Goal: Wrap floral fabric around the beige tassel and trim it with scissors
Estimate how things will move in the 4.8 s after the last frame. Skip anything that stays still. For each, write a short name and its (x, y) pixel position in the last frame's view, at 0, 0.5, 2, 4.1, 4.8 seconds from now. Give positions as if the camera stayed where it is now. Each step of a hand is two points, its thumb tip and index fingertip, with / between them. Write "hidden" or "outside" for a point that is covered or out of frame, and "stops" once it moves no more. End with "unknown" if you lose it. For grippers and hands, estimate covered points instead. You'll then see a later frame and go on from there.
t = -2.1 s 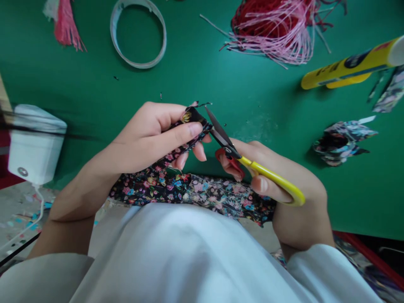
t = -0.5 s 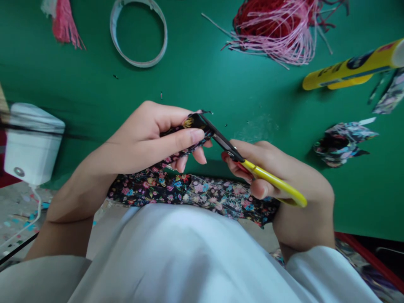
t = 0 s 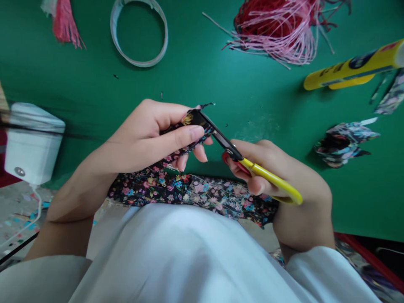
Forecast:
yellow and red handled scissors: (240, 158) (270, 137) (258, 136) (246, 165) (245, 163)
short black floral fabric strip: (180, 151) (186, 143) (202, 159) (185, 152) (185, 154)
left hand: (205, 131)/(208, 146) (214, 142)/(208, 160) (223, 171)/(214, 180) (218, 144)/(212, 160) (215, 143)/(209, 159)
right hand: (256, 193)/(236, 171) (236, 163)/(240, 154) (215, 164)/(235, 163) (277, 205)/(234, 172) (273, 203)/(229, 171)

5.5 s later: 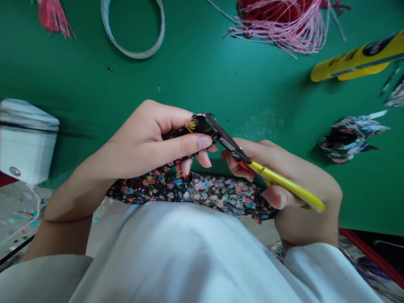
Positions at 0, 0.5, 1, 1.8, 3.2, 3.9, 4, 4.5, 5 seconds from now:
yellow and red handled scissors: (247, 161) (247, 160) (246, 160) (244, 158) (243, 158) (242, 159) (241, 158) stops
left hand: (216, 142)/(210, 157) (215, 142)/(208, 159) (208, 138)/(209, 155) (212, 137)/(209, 153) (214, 145)/(214, 155) (223, 147)/(218, 160) (221, 145)/(219, 158) (220, 142)/(213, 159) (222, 144)/(215, 157)
right hand: (275, 203)/(231, 169) (276, 202)/(233, 171) (271, 201)/(235, 169) (264, 198)/(235, 166) (270, 200)/(230, 167) (264, 197)/(230, 165) (259, 199)/(229, 166) (255, 195)/(227, 165) (256, 192)/(232, 164)

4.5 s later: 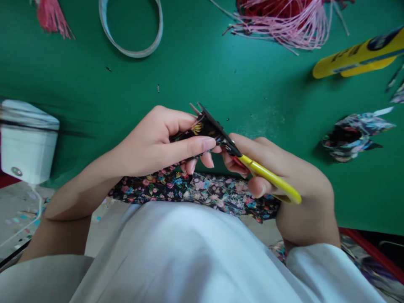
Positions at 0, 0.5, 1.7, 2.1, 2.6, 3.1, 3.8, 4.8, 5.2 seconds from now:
yellow and red handled scissors: (240, 156) (240, 155) (246, 156) (246, 157) (245, 156) (246, 162) (243, 163) (240, 161) (238, 158)
short black floral fabric strip: (186, 151) (186, 151) (183, 147) (183, 149) (182, 151) (180, 157) (180, 165) stops
left hand: (219, 141)/(212, 158) (220, 143)/(214, 156) (215, 134)/(213, 148) (214, 139)/(216, 150) (211, 132)/(216, 144) (208, 131)/(221, 155) (213, 145)/(207, 173) (213, 146)/(203, 177) (210, 141)/(205, 173)
right hand: (255, 194)/(227, 164) (255, 191)/(232, 163) (281, 197)/(239, 165) (275, 200)/(232, 165) (274, 196)/(235, 167) (261, 205)/(238, 167) (242, 203)/(243, 168) (250, 199)/(239, 172) (239, 190)/(244, 173)

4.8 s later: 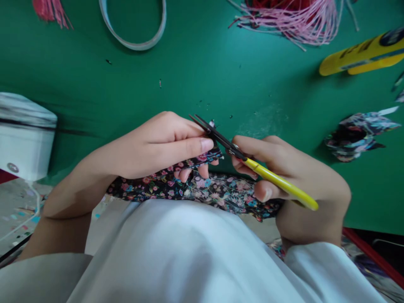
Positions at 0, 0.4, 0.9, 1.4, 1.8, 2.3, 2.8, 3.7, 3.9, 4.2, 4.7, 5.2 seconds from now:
yellow and red handled scissors: (245, 159) (242, 156) (252, 133) (243, 130) (337, 87) (291, 98) (270, 114) (305, 111) (293, 116) (291, 111) (255, 145) (240, 155)
short black floral fabric strip: (183, 165) (182, 162) (183, 158) (189, 171) (220, 116) (201, 114) (193, 90) (197, 79) (188, 90) (189, 87) hidden (153, 51)
left hand: (217, 143)/(207, 175) (215, 138)/(208, 171) (227, 127)/(214, 159) (229, 154)/(208, 168) (206, 122)/(193, 126) (217, 70)/(202, 101) (230, 128)/(195, 144) (236, 151)/(213, 159) (227, 134)/(210, 146) (222, 128)/(218, 137) (209, 68)/(199, 80) (205, 113)/(208, 110)
right hand: (257, 198)/(242, 171) (245, 188)/(247, 172) (229, 155)/(244, 155) (211, 155)/(230, 155) (255, 114)/(284, 131) (235, 133)/(259, 129) (220, 140)/(228, 138) (218, 148)/(243, 137) (216, 148)/(241, 136) (223, 140)/(236, 139) (221, 200)/(232, 147) (217, 202)/(230, 153)

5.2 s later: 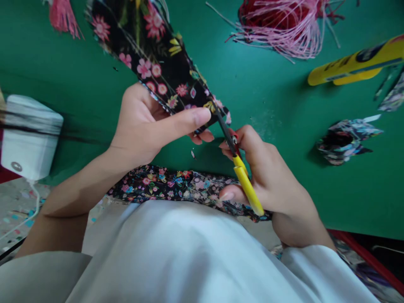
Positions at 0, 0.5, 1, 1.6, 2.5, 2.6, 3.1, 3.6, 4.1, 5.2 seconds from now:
short black floral fabric strip: (161, 63) (166, 65) (173, 66) (171, 67) (171, 66) (170, 67) (171, 65) (171, 65) (172, 65) (169, 62)
left hand: (204, 117)/(207, 113) (209, 119)/(206, 123) (214, 119)/(211, 126) (211, 120)/(211, 122) (212, 127)/(213, 125) (213, 122)/(212, 126) (210, 124)/(210, 129) (208, 125)/(208, 130) (208, 125)/(210, 128) (210, 125)/(208, 127)
right hand: (215, 198)/(227, 154) (249, 203)/(222, 166) (248, 200)/(223, 164) (254, 200)/(222, 166) (271, 200)/(227, 168) (271, 199)/(227, 169) (270, 196)/(228, 167) (274, 202)/(232, 169) (271, 198)/(230, 167) (257, 196)/(228, 168)

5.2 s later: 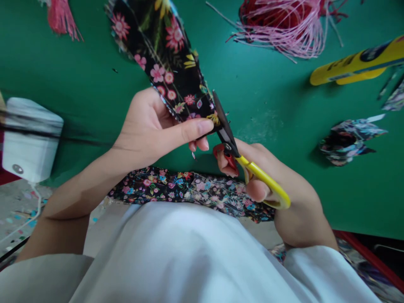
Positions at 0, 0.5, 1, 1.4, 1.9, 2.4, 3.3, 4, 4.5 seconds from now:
short black floral fabric strip: (169, 66) (168, 65) (168, 64) (168, 64) (169, 64) (168, 63) (168, 62) (183, 73) (185, 78)
left hand: (211, 127)/(209, 130) (212, 129)/(208, 129) (215, 128)/(205, 127) (216, 123)/(204, 126) (216, 123)/(204, 126) (217, 128)/(204, 126) (209, 115)/(199, 118) (210, 130)/(205, 131) (221, 133)/(202, 134)
right hand: (259, 200)/(229, 170) (263, 201)/(231, 172) (261, 201)/(231, 173) (257, 199)/(230, 173) (254, 199)/(230, 172) (256, 201)/(234, 172) (275, 201)/(233, 172) (281, 213)/(233, 170) (279, 208)/(234, 169)

